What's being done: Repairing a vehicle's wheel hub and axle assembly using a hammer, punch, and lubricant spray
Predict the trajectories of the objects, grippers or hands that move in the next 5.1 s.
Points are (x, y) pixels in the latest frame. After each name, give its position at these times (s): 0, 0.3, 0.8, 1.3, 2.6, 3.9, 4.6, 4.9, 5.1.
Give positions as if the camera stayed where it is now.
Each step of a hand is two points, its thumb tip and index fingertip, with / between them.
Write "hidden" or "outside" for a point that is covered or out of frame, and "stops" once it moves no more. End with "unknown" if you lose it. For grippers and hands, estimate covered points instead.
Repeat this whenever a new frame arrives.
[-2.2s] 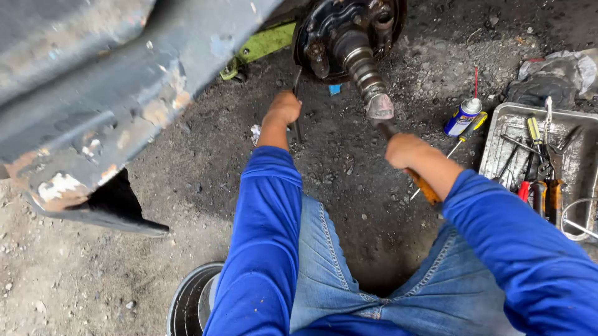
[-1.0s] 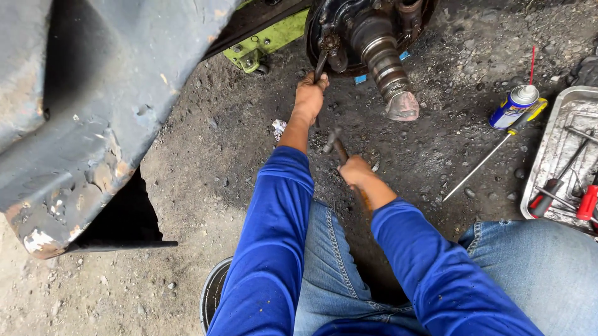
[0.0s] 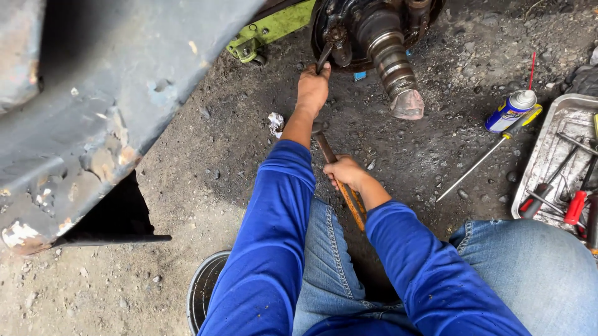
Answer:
ball-peen hammer with orange handle: (340, 176) (338, 173) (339, 188) (337, 197) (337, 191) (337, 196) (333, 191) stops
right hand: (324, 172)/(326, 170) (324, 161)/(326, 163) (326, 180)/(328, 180) (325, 187)/(325, 187) (322, 180)/(324, 179) (328, 189)/(327, 190) (319, 182)/(321, 180) (321, 186)/(326, 184) (321, 188)/(322, 187)

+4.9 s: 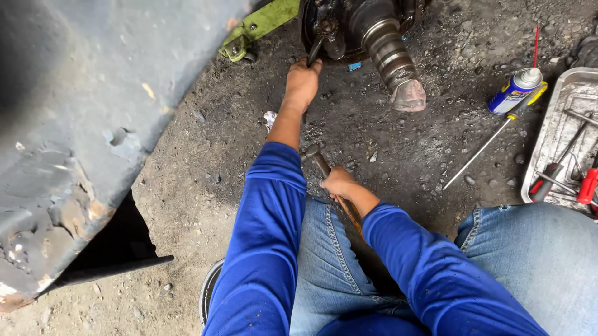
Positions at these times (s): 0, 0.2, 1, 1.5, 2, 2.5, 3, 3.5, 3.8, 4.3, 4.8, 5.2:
ball-peen hammer with orange handle: (336, 189) (334, 190) (329, 188) (334, 188) (333, 192) (329, 175) (330, 177) (341, 184) (337, 187) (331, 183) (334, 198) (335, 192)
left hand: (319, 60)/(322, 63) (318, 59)/(320, 63) (317, 60)/(318, 62) (319, 62)/(316, 67) (315, 62)/(316, 66) (316, 59)/(317, 64) (316, 63)/(314, 67) (317, 66)/(312, 73) (322, 63)/(318, 71) (315, 58)/(313, 64) (314, 57)/(313, 63) (313, 62)/(310, 70)
right hand: (322, 185)/(327, 182) (322, 187)/(323, 185) (315, 180)/(313, 179) (320, 179)/(320, 180) (317, 181)/(320, 181) (310, 166)/(313, 164) (311, 165)/(313, 166) (326, 172)/(329, 174) (322, 174)/(325, 178) (317, 175)/(318, 171) (323, 194)/(319, 191) (318, 180)/(320, 182)

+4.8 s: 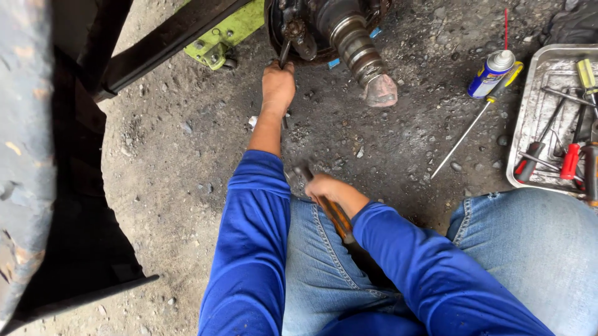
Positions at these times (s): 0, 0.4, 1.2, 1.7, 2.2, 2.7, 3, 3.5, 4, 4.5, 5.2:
ball-peen hammer with orange handle: (324, 199) (325, 192) (345, 161) (360, 146) (373, 126) (370, 125) (373, 120) (375, 122) (369, 141) (371, 162) (367, 160)
dark steel chisel punch: (283, 83) (283, 84) (316, 116) (339, 101) (338, 91) (338, 72) (340, 69) (341, 67) (342, 66) (339, 65) (344, 65)
left hand: (289, 62)/(289, 67) (290, 66)/(288, 74) (324, 92)/(323, 106) (343, 78)/(342, 80) (345, 87)/(346, 88) (349, 73)/(348, 65) (348, 72)/(349, 63) (351, 75)/(356, 74) (350, 76)/(356, 75) (349, 78)/(354, 75) (354, 72)/(362, 69)
right hand: (313, 196)/(309, 194) (308, 183)/(311, 184) (337, 146)/(335, 148) (359, 127)/(357, 129) (369, 114)/(380, 113) (369, 107)/(376, 108) (368, 98)/(379, 96) (370, 109)/(381, 102) (372, 124)/(370, 121) (368, 137)/(371, 141) (368, 140)/(371, 140)

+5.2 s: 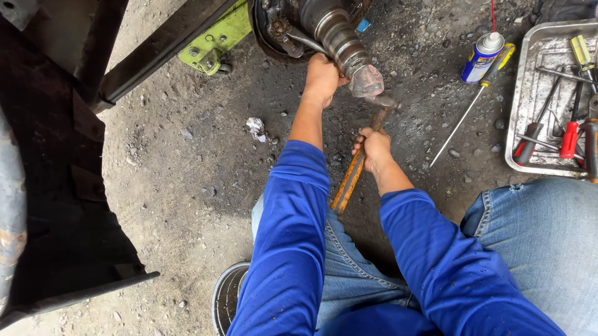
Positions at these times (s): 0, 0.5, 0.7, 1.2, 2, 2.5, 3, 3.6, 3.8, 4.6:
ball-peen hammer with orange handle: (362, 152) (366, 149) (366, 152) (370, 153) (367, 148) (367, 152) (366, 156) stops
right hand: (361, 132)/(364, 132) (361, 127)/(360, 126) (366, 131)/(364, 129) (364, 133)/(366, 136) (360, 129)/(365, 125) (362, 133)/(366, 129) (361, 131)/(363, 131) (363, 137)/(365, 137) (375, 138)/(375, 136) (366, 135)/(369, 130)

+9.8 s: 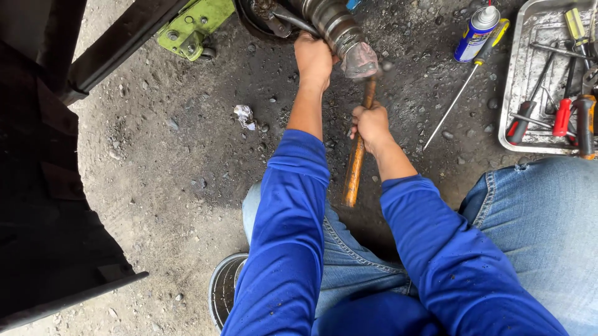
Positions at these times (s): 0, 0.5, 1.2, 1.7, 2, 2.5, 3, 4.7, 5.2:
ball-peen hammer with orange handle: (361, 137) (363, 140) (365, 144) (364, 140) (361, 138) (372, 140) (369, 147) (343, 155) (352, 156)
dark steel chisel punch: (317, 35) (316, 36) (318, 38) (316, 38) (315, 36) (314, 36) (316, 36) (280, 93) (276, 107)
left hand: (326, 44)/(329, 32) (327, 42)/(331, 32) (327, 43)/(331, 35) (326, 43)/(330, 37) (327, 41)/(330, 36) (323, 43)/(328, 35) (325, 44)/(330, 35) (288, 89)/(288, 97) (277, 75)/(283, 86)
right hand: (354, 113)/(359, 111) (359, 116)/(361, 117) (361, 123)/(360, 124) (363, 114)/(361, 114) (357, 112)/(360, 113) (382, 116)/(380, 115) (369, 125)/(367, 124) (333, 133)/(333, 134) (334, 137)/(337, 139)

